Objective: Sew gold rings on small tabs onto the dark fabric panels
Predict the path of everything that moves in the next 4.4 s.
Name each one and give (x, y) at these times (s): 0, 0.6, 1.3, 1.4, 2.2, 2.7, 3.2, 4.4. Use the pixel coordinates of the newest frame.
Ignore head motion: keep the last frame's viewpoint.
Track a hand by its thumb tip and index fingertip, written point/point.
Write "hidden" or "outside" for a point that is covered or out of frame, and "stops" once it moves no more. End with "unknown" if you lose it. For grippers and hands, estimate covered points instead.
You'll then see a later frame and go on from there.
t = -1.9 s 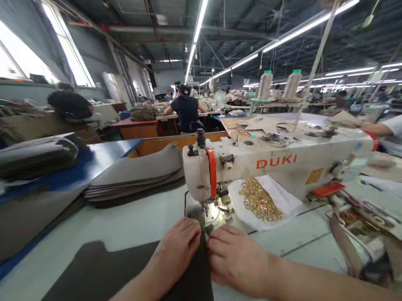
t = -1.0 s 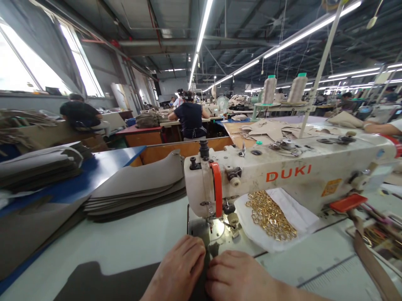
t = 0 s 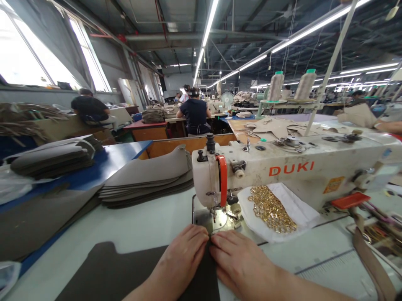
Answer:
dark fabric panel: (135, 274) (135, 276) (153, 248) (155, 248) (153, 247) (149, 255) (150, 251) (151, 252)
small dark tab with gold ring: (210, 238) (210, 238) (214, 218) stops
left hand: (205, 239)/(212, 247) (204, 241)/(213, 246) (211, 219)/(217, 222) (211, 218)/(216, 221) (212, 217)/(217, 221) (208, 225)/(215, 220) (209, 228)/(215, 221) (210, 224)/(215, 218)
right hand: (213, 268)/(208, 254) (215, 260)/(212, 255) (221, 239)/(217, 234) (222, 237)/(217, 234) (222, 237)/(217, 231) (219, 243)/(215, 240) (220, 244)/(217, 241) (219, 240)/(217, 238)

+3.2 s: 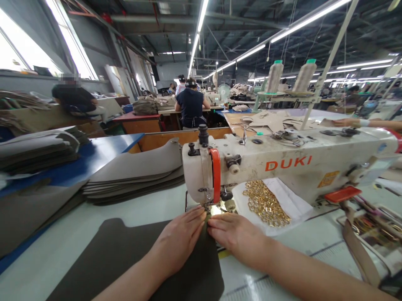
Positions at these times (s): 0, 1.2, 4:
dark fabric panel: (138, 251) (139, 251) (106, 297)
left hand: (202, 224)/(208, 217) (203, 220)/(208, 214) (190, 229)/(197, 231)
right hand: (213, 240)/(210, 237) (212, 236)/(210, 234) (334, 280)/(328, 281)

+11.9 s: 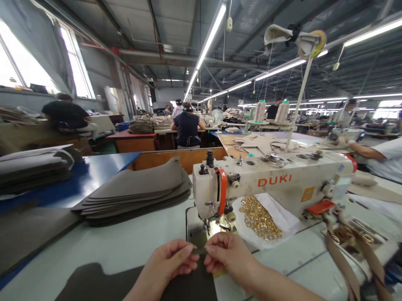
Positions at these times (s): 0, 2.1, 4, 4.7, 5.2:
left hand: (195, 247)/(194, 253) (204, 260)/(201, 262) unknown
right hand: (203, 245)/(206, 252) (243, 218)/(244, 221) unknown

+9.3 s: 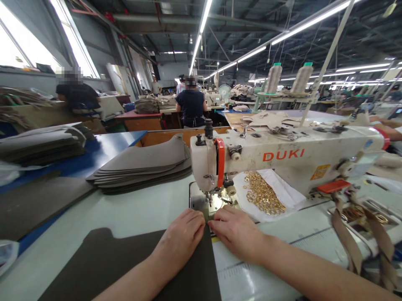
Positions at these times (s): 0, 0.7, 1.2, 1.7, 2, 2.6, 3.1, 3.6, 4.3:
dark fabric panel: (135, 259) (136, 256) (140, 248) (138, 250) (133, 254) (150, 231) (157, 218) (160, 215) (152, 226)
small dark fabric tab: (207, 222) (207, 224) (207, 226) (206, 225) (205, 223) (209, 206) (210, 202) (210, 201) (209, 205)
left hand: (203, 222)/(205, 231) (203, 221)/(206, 231) (204, 220)/(207, 228) (205, 220)/(207, 229) (202, 223)/(208, 229) (205, 207)/(212, 212) (207, 202)/(212, 206) (207, 199)/(212, 204) (200, 214)/(211, 208)
right hand: (213, 228)/(213, 232) (210, 253)/(211, 250) (210, 249)/(210, 251) (210, 248)/(208, 248) (210, 244)/(206, 238) (214, 226)/(214, 225) (216, 220)/(213, 218) (217, 218)/(214, 218) (214, 226)/(212, 223)

